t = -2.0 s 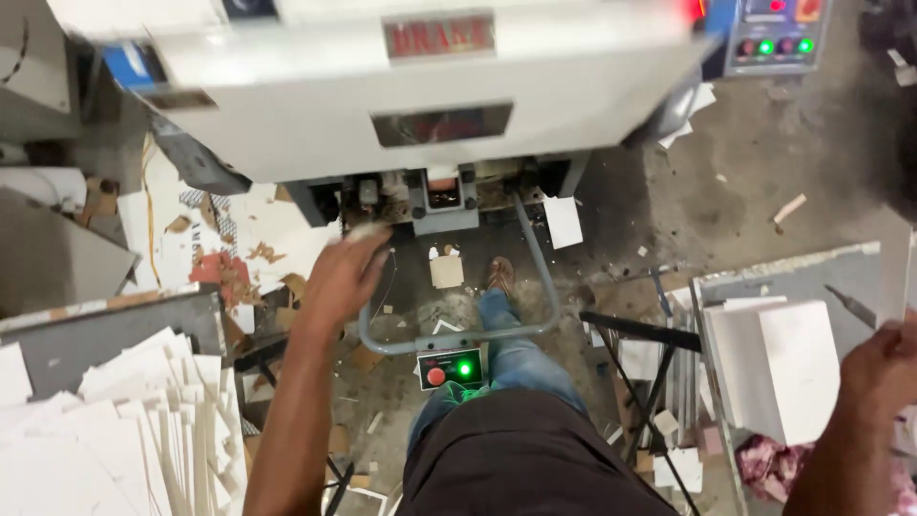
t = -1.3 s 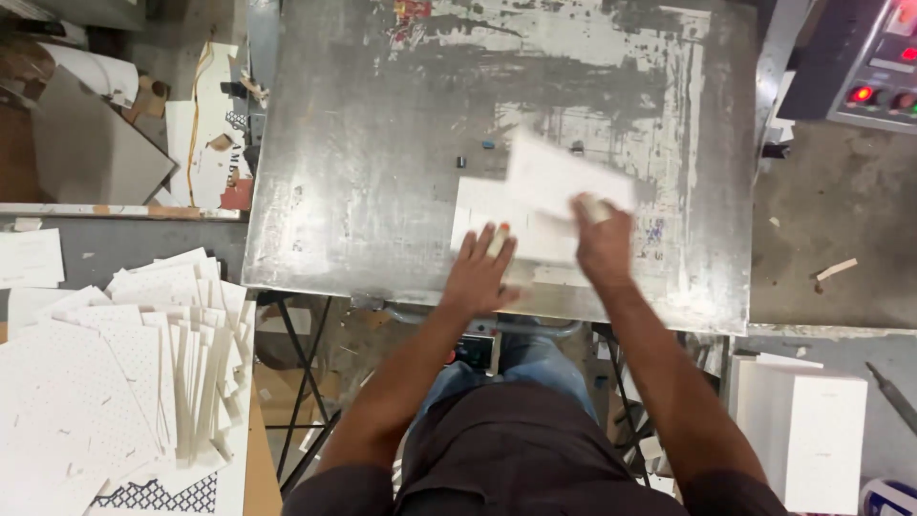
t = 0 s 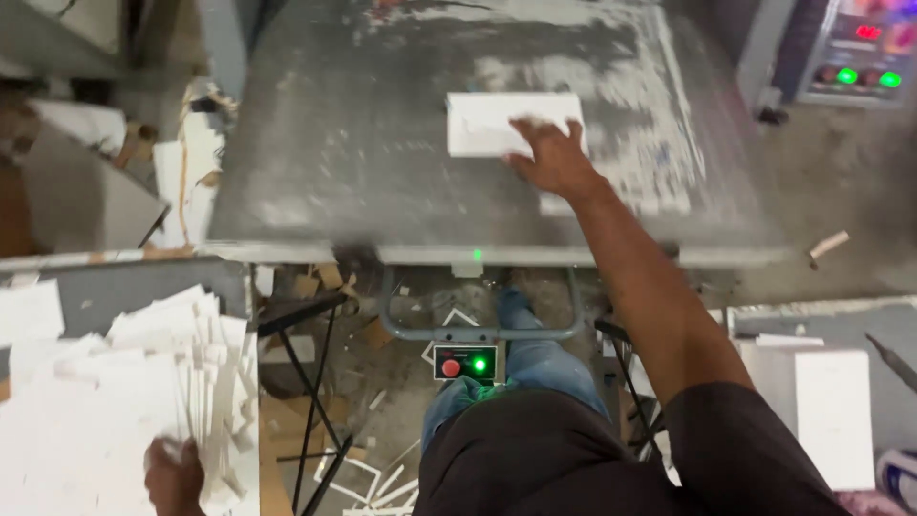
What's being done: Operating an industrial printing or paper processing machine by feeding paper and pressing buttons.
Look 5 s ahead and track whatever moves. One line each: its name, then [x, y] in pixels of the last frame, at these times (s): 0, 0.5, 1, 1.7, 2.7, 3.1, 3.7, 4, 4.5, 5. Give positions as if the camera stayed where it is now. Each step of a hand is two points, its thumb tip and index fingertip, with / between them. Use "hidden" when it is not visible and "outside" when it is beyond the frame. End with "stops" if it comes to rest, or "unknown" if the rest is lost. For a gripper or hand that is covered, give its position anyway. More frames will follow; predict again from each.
white dotted paper card: [513, 125] hidden hidden hidden [448, 304] [239, 324] [117, 408] hidden hidden hidden
white dotted paper card: [834, 419] [834, 419] [856, 392] outside [501, 185] [507, 187] [534, 29] hidden hidden hidden
white dotted paper card: hidden hidden hidden [836, 399] [836, 399] [836, 399] [836, 399] [836, 399] [872, 414] [883, 386]
left hand: [191, 437]/[151, 436] [229, 402]/[206, 401] [303, 345]/[284, 328] [439, 227]/[450, 205] [417, 340]/[431, 310] [191, 381]/[188, 372] [178, 443]/[143, 448] [205, 414]/[176, 412] unknown
right hand: [507, 165]/[516, 126] [749, 316]/[787, 298] [821, 427]/[840, 430] outside [520, 223]/[510, 205] [519, 226]/[511, 196] [582, 127]/[595, 99] [673, 238]/[688, 217] [795, 419]/[838, 417] [879, 410]/[879, 402]

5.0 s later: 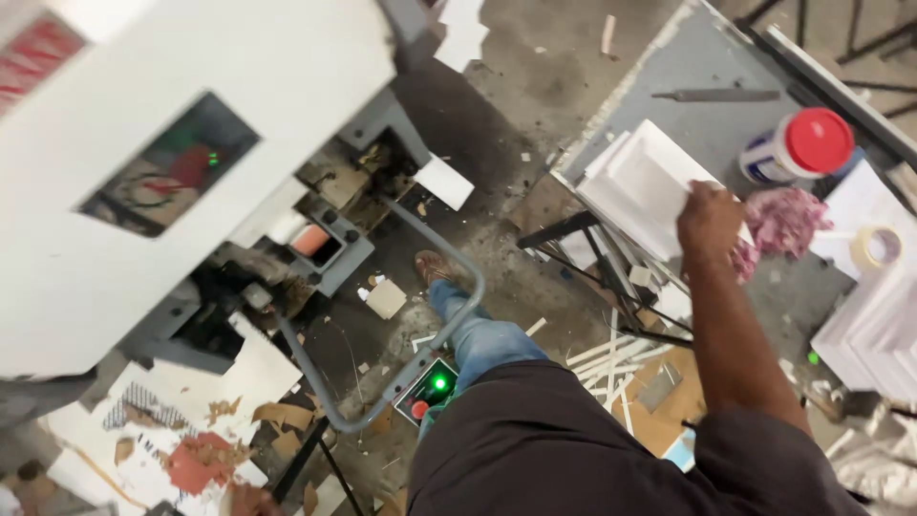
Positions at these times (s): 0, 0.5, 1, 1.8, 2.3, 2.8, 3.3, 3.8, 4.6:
white dotted paper card: hidden [256, 214] [328, 337] outside hidden hidden hidden hidden hidden
white dotted paper card: [671, 183] [519, 106] [327, 263] [309, 257] [177, 159] hidden hidden hidden [339, 344]
white dotted paper card: hidden [676, 209] [676, 209] [676, 209] [676, 209] [676, 209] [690, 194] [678, 211] [314, 252]
right hand: [695, 192]/[693, 186] [576, 139]/[568, 127] [369, 272]/[341, 268] [327, 290]/[301, 256] [246, 204]/[225, 179] [633, 219]/[689, 174] [692, 227]/[696, 238] [721, 216]/[720, 222] [358, 263]/[333, 259]

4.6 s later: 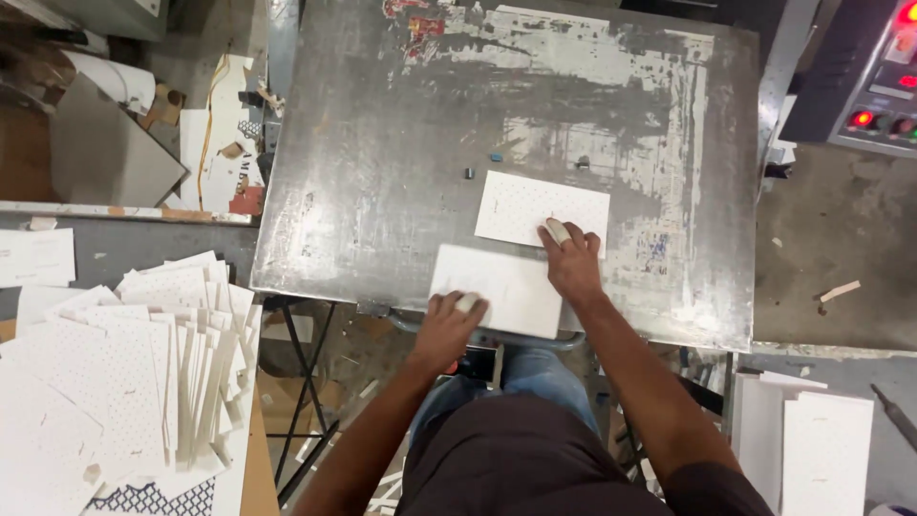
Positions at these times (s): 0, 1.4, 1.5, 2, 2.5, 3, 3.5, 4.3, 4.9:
white dotted paper card: [543, 214] hidden hidden hidden hidden [567, 120] [541, 231] [238, 301] hidden
white dotted paper card: [831, 456] [831, 456] [831, 456] [850, 478] [839, 476] [826, 468] [773, 278] [536, 206] [583, 59]
left hand: [474, 334]/[481, 302] [327, 366]/[312, 339] [352, 363]/[345, 338] [392, 345]/[393, 323] [399, 337]/[405, 317] [513, 257]/[529, 236] [533, 300]/[523, 247] [201, 343]/[198, 346] unknown
right hand: [556, 250]/[543, 229] [591, 185]/[596, 168] [636, 249]/[636, 241] [805, 501]/outside [767, 483]/[803, 492] [775, 488]/[806, 483] [788, 324]/[778, 325] [545, 238]/[534, 219] [572, 126]/[592, 90]

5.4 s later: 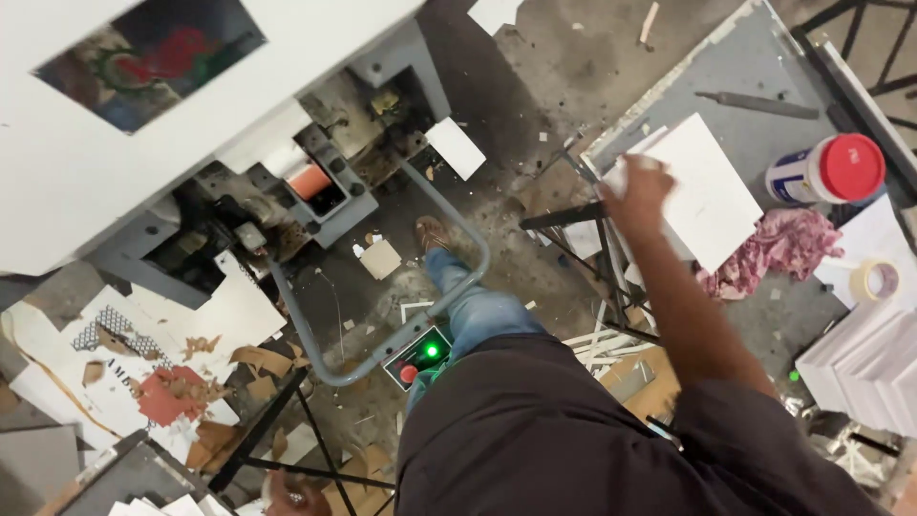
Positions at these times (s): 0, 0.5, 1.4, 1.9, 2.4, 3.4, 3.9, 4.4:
white dotted paper card: hidden hidden [295, 219] [318, 383] outside hidden hidden hidden
white dotted paper card: [698, 191] [706, 171] [403, 125] [314, 222] [310, 214] hidden hidden hidden
white dotted paper card: hidden hidden [615, 235] [615, 235] [615, 235] [615, 235] [659, 214] [554, 230]
left hand: [296, 474]/[272, 467] [317, 435]/[303, 424] [367, 262]/[322, 231] [360, 401]/[347, 368] outside [292, 482]/[260, 476] [322, 425]/[308, 408] [304, 349]/[293, 329]
right hand: [597, 191]/[619, 158] [702, 209]/[703, 212] [446, 161]/[417, 149] [343, 243]/[317, 239] [329, 258]/[301, 219] [589, 194]/[615, 162] [657, 233]/[663, 235] unknown

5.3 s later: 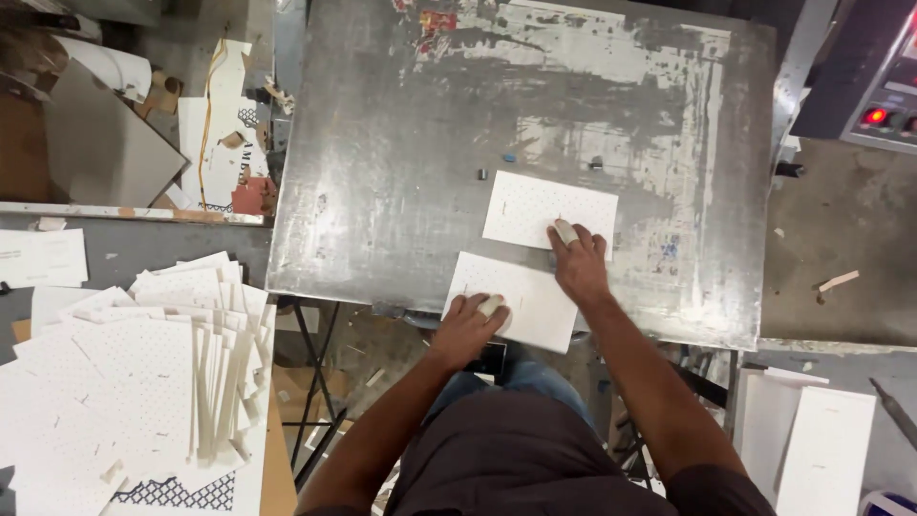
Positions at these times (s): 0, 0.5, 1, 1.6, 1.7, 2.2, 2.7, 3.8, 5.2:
white dotted paper card: [512, 301] [324, 295] [146, 402] hidden hidden hidden hidden hidden hidden
white dotted paper card: [550, 215] [534, 198] [543, 193] hidden hidden hidden hidden [463, 298] hidden
white dotted paper card: [828, 451] [828, 451] [828, 451] [828, 451] [828, 451] [824, 460] [838, 469] [542, 195] hidden
left hand: [485, 330]/[504, 304] [284, 334]/[286, 309] [207, 428]/[174, 424] [347, 362]/[343, 336] [365, 361]/[365, 336] [408, 327]/[413, 308] [492, 262]/[512, 243] [417, 338]/[439, 311] [304, 353]/[293, 335]
right hand: [564, 253]/[552, 229] [548, 241]/[539, 213] [515, 208]/[541, 169] [710, 323]/[740, 310] [731, 390]/[802, 390] [778, 495]/[783, 496] [893, 497]/[900, 493] [566, 234]/[550, 215] [727, 312]/[744, 307]

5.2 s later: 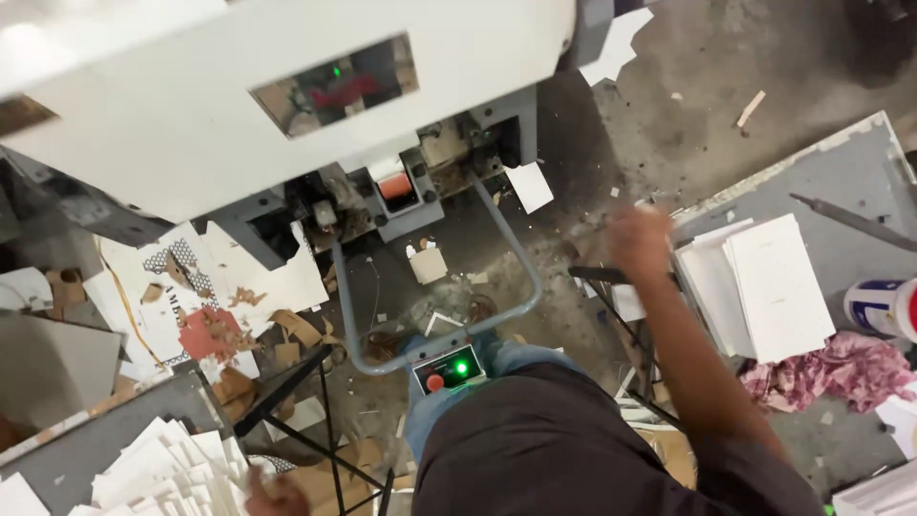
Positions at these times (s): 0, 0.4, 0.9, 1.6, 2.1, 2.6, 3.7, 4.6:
white dotted paper card: hidden hidden hidden [400, 213] [395, 334] [95, 495] hidden hidden
white dotted paper card: [781, 287] [782, 287] [776, 295] [565, 160] [405, 215] [404, 216] hidden hidden
left hand: [281, 467]/[261, 457] [373, 403]/[371, 396] [390, 323]/[393, 302] [438, 244]/[411, 207] [391, 365]/[403, 326] outside [284, 440]/[268, 431] [358, 321]/[359, 299]
right hand: [612, 225]/[622, 213] [748, 333]/[770, 326] [750, 325]/[758, 340] [604, 192]/[590, 183] [444, 237]/[421, 227] [427, 254]/[413, 217] [701, 306]/[765, 288] [804, 326]/[802, 330]

